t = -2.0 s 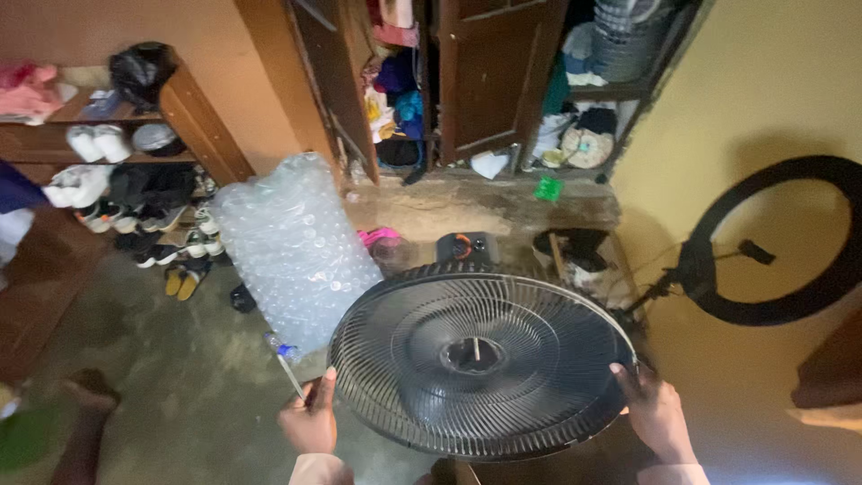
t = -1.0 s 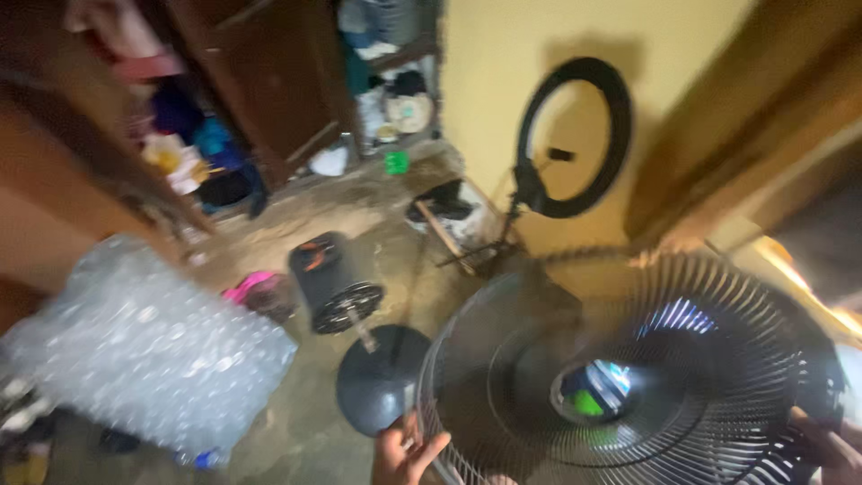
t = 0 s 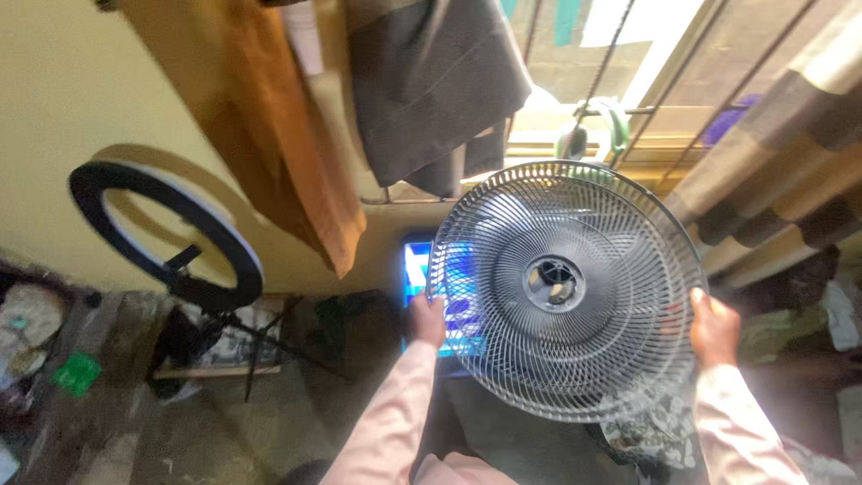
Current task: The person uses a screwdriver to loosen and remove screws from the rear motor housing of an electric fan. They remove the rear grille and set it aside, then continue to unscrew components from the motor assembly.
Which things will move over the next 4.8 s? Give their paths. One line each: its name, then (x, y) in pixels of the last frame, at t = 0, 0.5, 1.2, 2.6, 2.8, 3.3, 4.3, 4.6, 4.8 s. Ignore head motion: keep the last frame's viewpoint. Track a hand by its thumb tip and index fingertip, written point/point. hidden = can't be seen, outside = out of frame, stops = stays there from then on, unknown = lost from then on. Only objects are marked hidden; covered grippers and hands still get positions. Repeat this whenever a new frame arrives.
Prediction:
round black fan grille: (562, 287) (586, 289) (672, 354) hidden hidden hidden hidden hidden hidden
screwdriver with stars-and-stripes handle: (428, 292) (461, 284) (365, 393) outside outside outside outside outside outside
dark grey fan motor head with shaft: hidden hidden hidden (119, 464) outside outside stops
left hand: (441, 300)/(434, 300) (474, 286)/(465, 286) (376, 373)/(390, 392) outside outside outside outside outside outside
right hand: (694, 288)/(687, 303) (701, 312)/(705, 312) (595, 324)/(599, 313) outside outside outside outside outside outside

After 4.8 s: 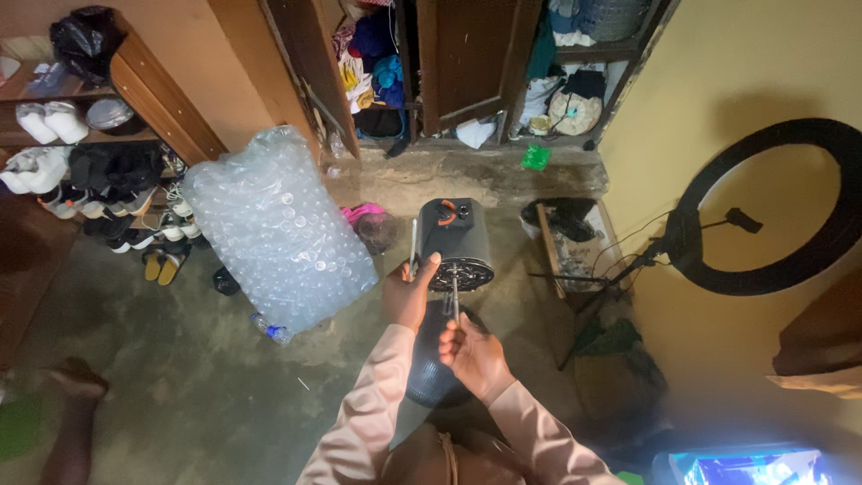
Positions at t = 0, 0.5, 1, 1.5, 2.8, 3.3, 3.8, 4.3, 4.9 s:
right hand: (465, 312)/(450, 326) (444, 316)/(467, 331) (466, 321)/(455, 322) (466, 321)/(448, 330) (462, 325)/(452, 332) (460, 319)/(453, 323) (449, 326)/(460, 328) (461, 318)/(449, 328) (457, 320)/(463, 325)

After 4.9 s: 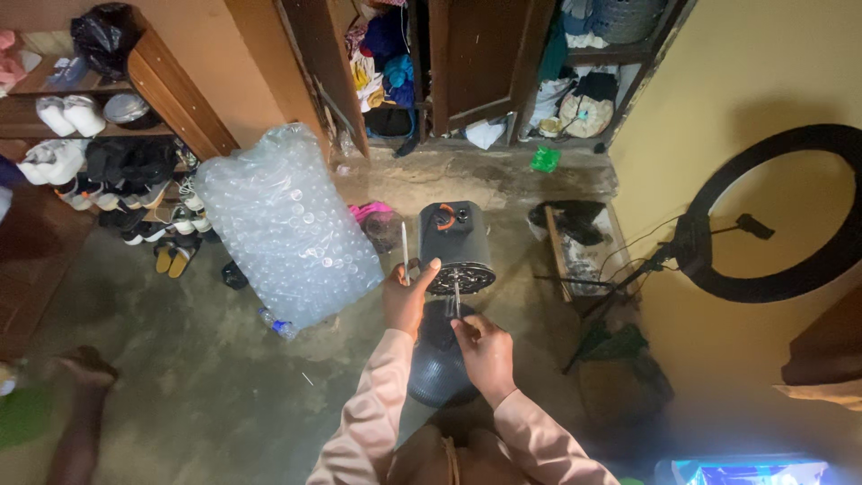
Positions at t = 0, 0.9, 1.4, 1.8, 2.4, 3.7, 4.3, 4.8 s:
screwdriver with stars-and-stripes handle: (405, 269) (453, 358) (488, 366) (485, 359) stops
left hand: (435, 263)/(420, 264) (416, 321)/(446, 319) (446, 297)/(460, 287) (455, 303)/(459, 289) (453, 304)/(455, 289) (455, 308)/(461, 293) (463, 309)/(465, 300) (463, 309)/(465, 313)
right hand: (455, 321)/(462, 326) (470, 379)/(455, 388) (501, 374)/(482, 390) (497, 369)/(478, 384) (495, 369)/(479, 384) (496, 373)/(471, 381) (483, 373)/(475, 374) (498, 366)/(470, 369)

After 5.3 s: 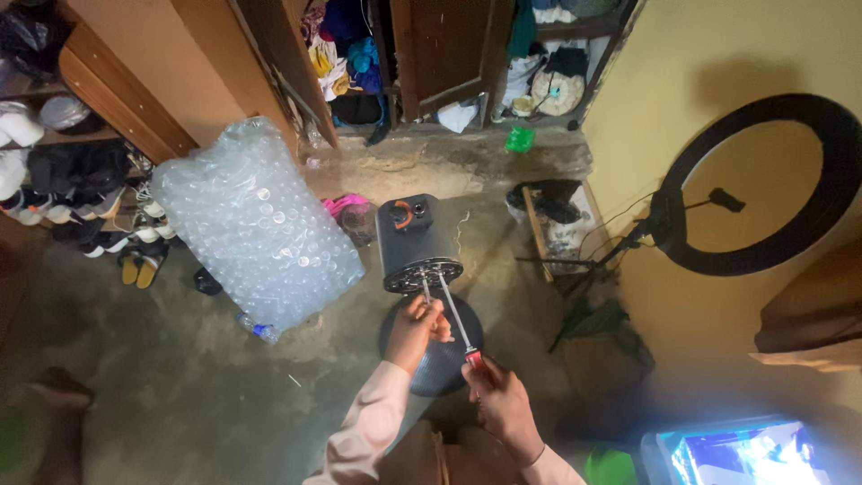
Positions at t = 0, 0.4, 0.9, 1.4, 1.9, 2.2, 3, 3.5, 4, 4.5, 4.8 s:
screwdriver with stars-and-stripes handle: (470, 349) (459, 355) (464, 356) (475, 359) (468, 348) (459, 343) (467, 340) (476, 348) (467, 332) stops
dark grey fan motor head with shaft: (419, 244) (427, 245) (426, 249) (429, 248) (424, 241) (430, 234) (427, 235) (433, 241) (430, 230) stops
left hand: (440, 305)/(442, 313) (455, 305)/(456, 307) (448, 304)/(451, 324) (447, 304)/(450, 325) (456, 311)/(458, 313) (456, 307)/(458, 306) (445, 297)/(450, 299) (452, 308)/(450, 293) (460, 287)/(455, 287) (443, 275)/(453, 282) (442, 274)/(452, 275)
right hand: (470, 372)/(467, 380) (466, 381)/(444, 370) (458, 396)/(468, 378) (495, 378)/(471, 377) (466, 378)/(467, 386) (478, 387)/(460, 373) (466, 389)/(466, 373) (492, 377)/(469, 368) (473, 373)/(477, 353) (477, 374)/(486, 352) (473, 381)/(481, 346)

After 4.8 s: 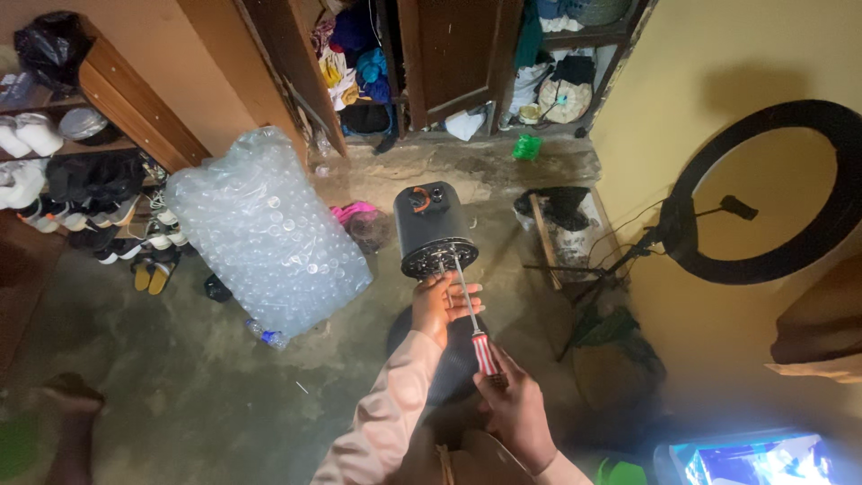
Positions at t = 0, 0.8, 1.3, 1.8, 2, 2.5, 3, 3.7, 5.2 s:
screwdriver with stars-and-stripes handle: (478, 333) (473, 332) (471, 335) (470, 331) (468, 336) (472, 335) (475, 340) (487, 351) (459, 348)
left hand: (447, 273)/(457, 275) (462, 273)/(464, 276) (455, 276)/(454, 268) (453, 271)/(457, 266) (450, 272)/(455, 265) (448, 263)/(451, 261) (448, 267)/(447, 268) (437, 271)/(446, 269) (419, 290)/(420, 286)
right hand: (478, 379)/(486, 345) (470, 380)/(475, 366) (503, 354)/(479, 360) (501, 362)/(478, 365) (482, 378)/(467, 367) (494, 363)/(473, 364) (479, 381)/(482, 368) (495, 392)/(497, 378) (474, 382)/(469, 373)

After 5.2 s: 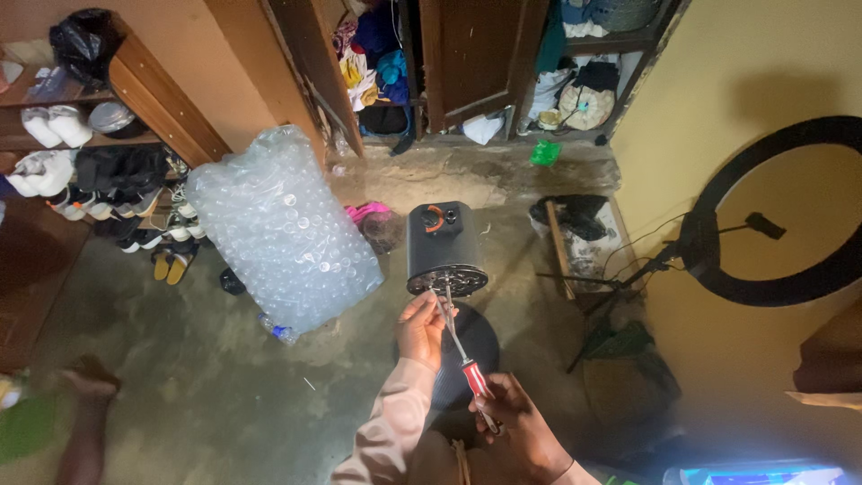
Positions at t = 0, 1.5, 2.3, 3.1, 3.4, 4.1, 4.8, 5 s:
dark grey fan motor head with shaft: (444, 249) (452, 247) (453, 244) (464, 250) (462, 252) (459, 249) stops
left hand: (430, 298)/(431, 294) (434, 300)/(450, 296) (459, 304)/(472, 296) (473, 306)/(482, 307) (476, 319)/(478, 314) (469, 310)/(479, 308) (461, 309)/(468, 312) (445, 307)/(456, 307)
right hand: (482, 396)/(477, 386) (467, 392)/(439, 392) (476, 382)/(467, 372) (477, 379)/(462, 390) (488, 376)/(461, 367) (498, 395)/(468, 379) (479, 399)/(472, 371) (469, 402)/(468, 368)

